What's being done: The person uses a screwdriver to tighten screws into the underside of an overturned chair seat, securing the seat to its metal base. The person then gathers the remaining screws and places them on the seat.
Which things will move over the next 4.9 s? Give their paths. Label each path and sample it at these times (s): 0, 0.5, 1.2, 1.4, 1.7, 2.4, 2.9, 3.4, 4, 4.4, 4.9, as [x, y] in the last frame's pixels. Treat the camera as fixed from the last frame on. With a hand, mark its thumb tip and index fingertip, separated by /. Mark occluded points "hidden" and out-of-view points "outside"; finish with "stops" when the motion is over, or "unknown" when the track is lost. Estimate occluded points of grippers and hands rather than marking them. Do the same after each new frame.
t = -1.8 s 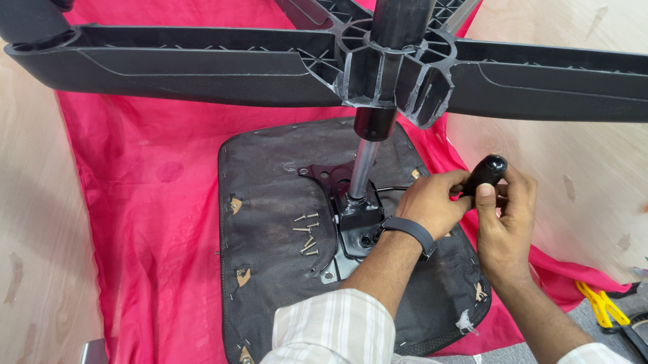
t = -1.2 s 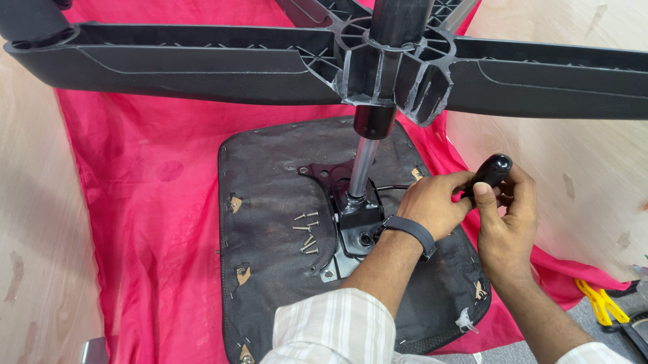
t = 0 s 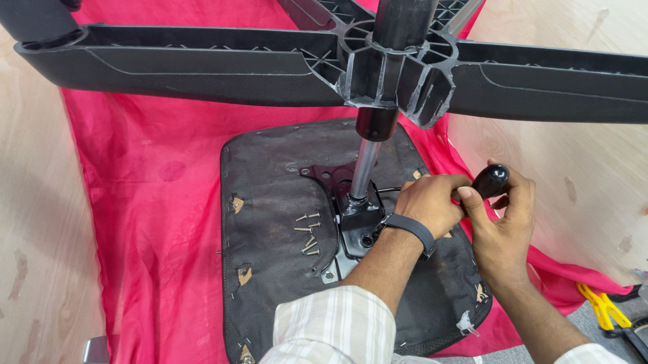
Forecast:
black-handled screwdriver: [483, 187] [474, 185] [486, 182] [485, 175] [480, 176] [486, 179] [486, 177] [481, 176] [484, 177] [488, 181] [496, 183]
left hand: [466, 204]/[472, 190] [468, 201]/[468, 183] [471, 197]/[477, 180] [479, 197]/[475, 173] [481, 195]/[472, 179] [477, 196]/[484, 174] [486, 197]/[484, 179] [469, 198]/[464, 135] [484, 197]/[486, 154] [482, 199]/[480, 168] [479, 198]/[473, 185]
right hand: [461, 191]/[492, 166] [460, 196]/[484, 163] [466, 188]/[494, 160] [482, 181]/[500, 165] [477, 185]/[500, 157] [472, 183]/[491, 155] [500, 182]/[502, 157] [479, 179]/[502, 166] [507, 178]/[513, 163] [481, 184]/[504, 169] [475, 187]/[503, 163]

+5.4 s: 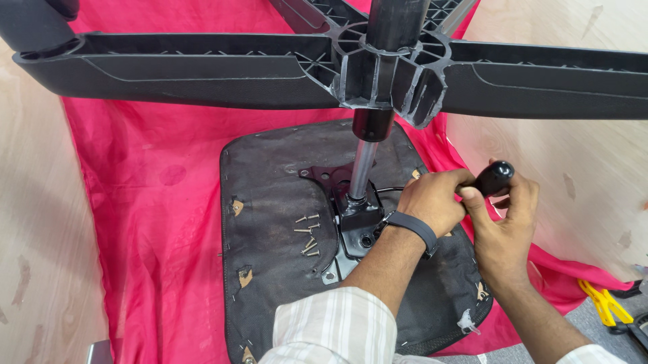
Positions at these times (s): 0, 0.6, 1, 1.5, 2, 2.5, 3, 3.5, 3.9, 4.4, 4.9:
black-handled screwdriver: [485, 185] [486, 183] [483, 182] [482, 179] [472, 182] [469, 175] [461, 173] [468, 181] [458, 178] [463, 180] [454, 185]
left hand: [462, 200]/[473, 182] [469, 202]/[471, 186] [477, 201]/[477, 181] [479, 202]/[476, 187] [472, 199]/[470, 187] [469, 200]/[464, 183] [465, 199]/[456, 184] [457, 199]/[454, 188] [459, 196]/[456, 188] [459, 206]/[459, 200] [480, 205]/[455, 191]
right hand: [463, 193]/[494, 166] [472, 191]/[505, 169] [479, 187]/[497, 166] [479, 190]/[496, 170] [463, 192]/[483, 171] [462, 184]/[480, 167] [454, 185]/[472, 164] [451, 191]/[470, 171] [457, 190]/[469, 168] [458, 188]/[474, 164] [496, 199]/[485, 178]

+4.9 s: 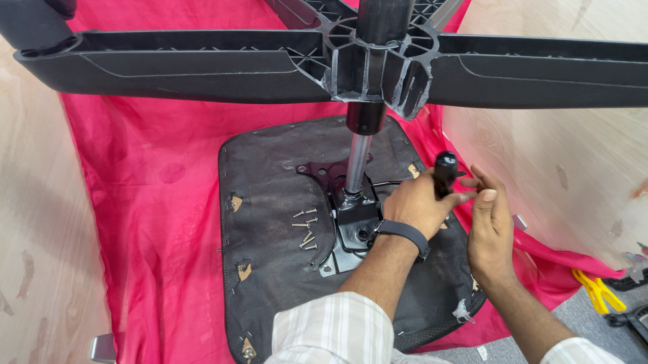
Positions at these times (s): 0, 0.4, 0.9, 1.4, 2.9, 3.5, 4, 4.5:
black-handled screwdriver: [443, 180] [430, 184] [429, 184] [431, 168] [384, 210] stops
left hand: [469, 198]/[445, 185] [458, 201]/[433, 194] [456, 204]/[432, 200] [463, 180]/[431, 178] [391, 277]/[392, 267] [364, 318]/[361, 264] [305, 262]/[304, 229] [244, 235]/[246, 232]
right hand: [484, 192]/[473, 172] [443, 230]/[452, 212] [439, 226]/[453, 214] [443, 223]/[446, 208] [444, 220]/[440, 210] [437, 214]/[444, 210] [441, 215]/[439, 200] [443, 210]/[445, 205]

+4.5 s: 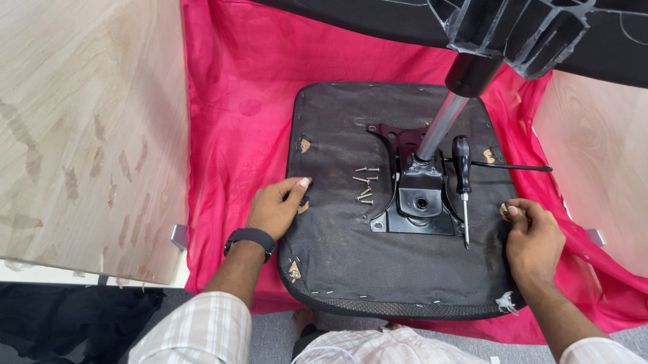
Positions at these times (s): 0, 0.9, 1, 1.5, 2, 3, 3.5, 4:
silver screw: [505, 209] [510, 207] [510, 207] [513, 205] [512, 204] [510, 202] [416, 184] [334, 145]
left hand: [305, 181]/[304, 180] [309, 192]/[311, 185] [308, 192]/[310, 186] [307, 194]/[310, 188] [311, 198]/[310, 185] [312, 202]/[299, 175] [310, 202]/[298, 177] [313, 197]/[298, 172]
right hand: [513, 206]/[516, 202] [499, 206]/[518, 212] [501, 205]/[516, 210] [495, 206]/[513, 191] [505, 206]/[505, 197] [499, 206]/[516, 199] [416, 193]/[416, 182] [451, 170]/[459, 156]

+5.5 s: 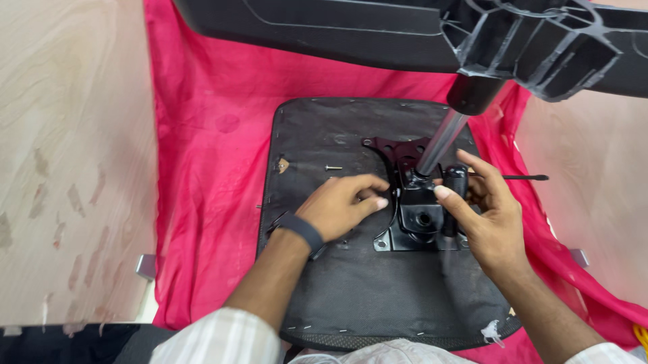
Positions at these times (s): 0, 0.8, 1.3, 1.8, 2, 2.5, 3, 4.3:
black-handled screwdriver: [452, 207] [338, 225] [311, 255] [300, 266] [296, 269] [294, 282] [297, 274] [292, 277]
left hand: [382, 204]/[384, 187] [294, 310]/[297, 287] [278, 305]/[275, 285] [274, 304]/[268, 286] [273, 308]/[272, 291] [271, 318]/[274, 302] [271, 312]/[276, 301] [271, 312]/[275, 301]
right hand: [442, 194]/[460, 153] [340, 228]/[343, 210] [321, 258]/[316, 234] [308, 273]/[306, 250] [306, 279]/[304, 253] [296, 304]/[294, 277] [306, 289]/[305, 264] [303, 289]/[301, 263]

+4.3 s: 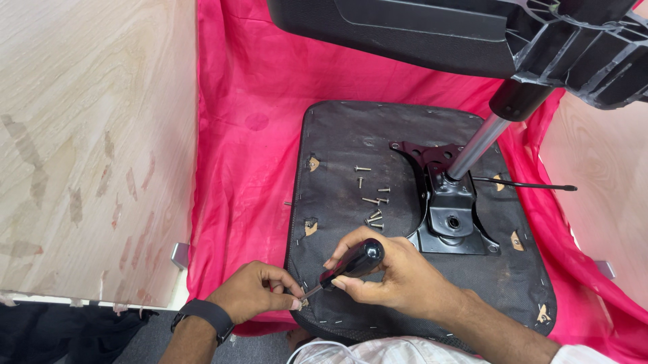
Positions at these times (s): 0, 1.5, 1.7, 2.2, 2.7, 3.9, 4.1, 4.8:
black-handled screwdriver: [339, 270] [322, 267] [328, 264] [334, 263] [333, 263] [315, 256] [317, 263] [327, 273]
left hand: [296, 309]/[300, 299] [293, 309]/[299, 297] [294, 307]/[299, 296] [292, 306]/[298, 297] [292, 306]/[298, 297] [303, 296]/[306, 291] [300, 297]/[302, 293] [304, 301]/[312, 298]
right hand: [341, 285]/[339, 259] [321, 290]/[325, 251] [327, 283]/[332, 250] [334, 279]/[337, 248] [333, 280]/[336, 247] [331, 265]/[316, 206] [324, 283]/[311, 231] [327, 294]/[320, 251]

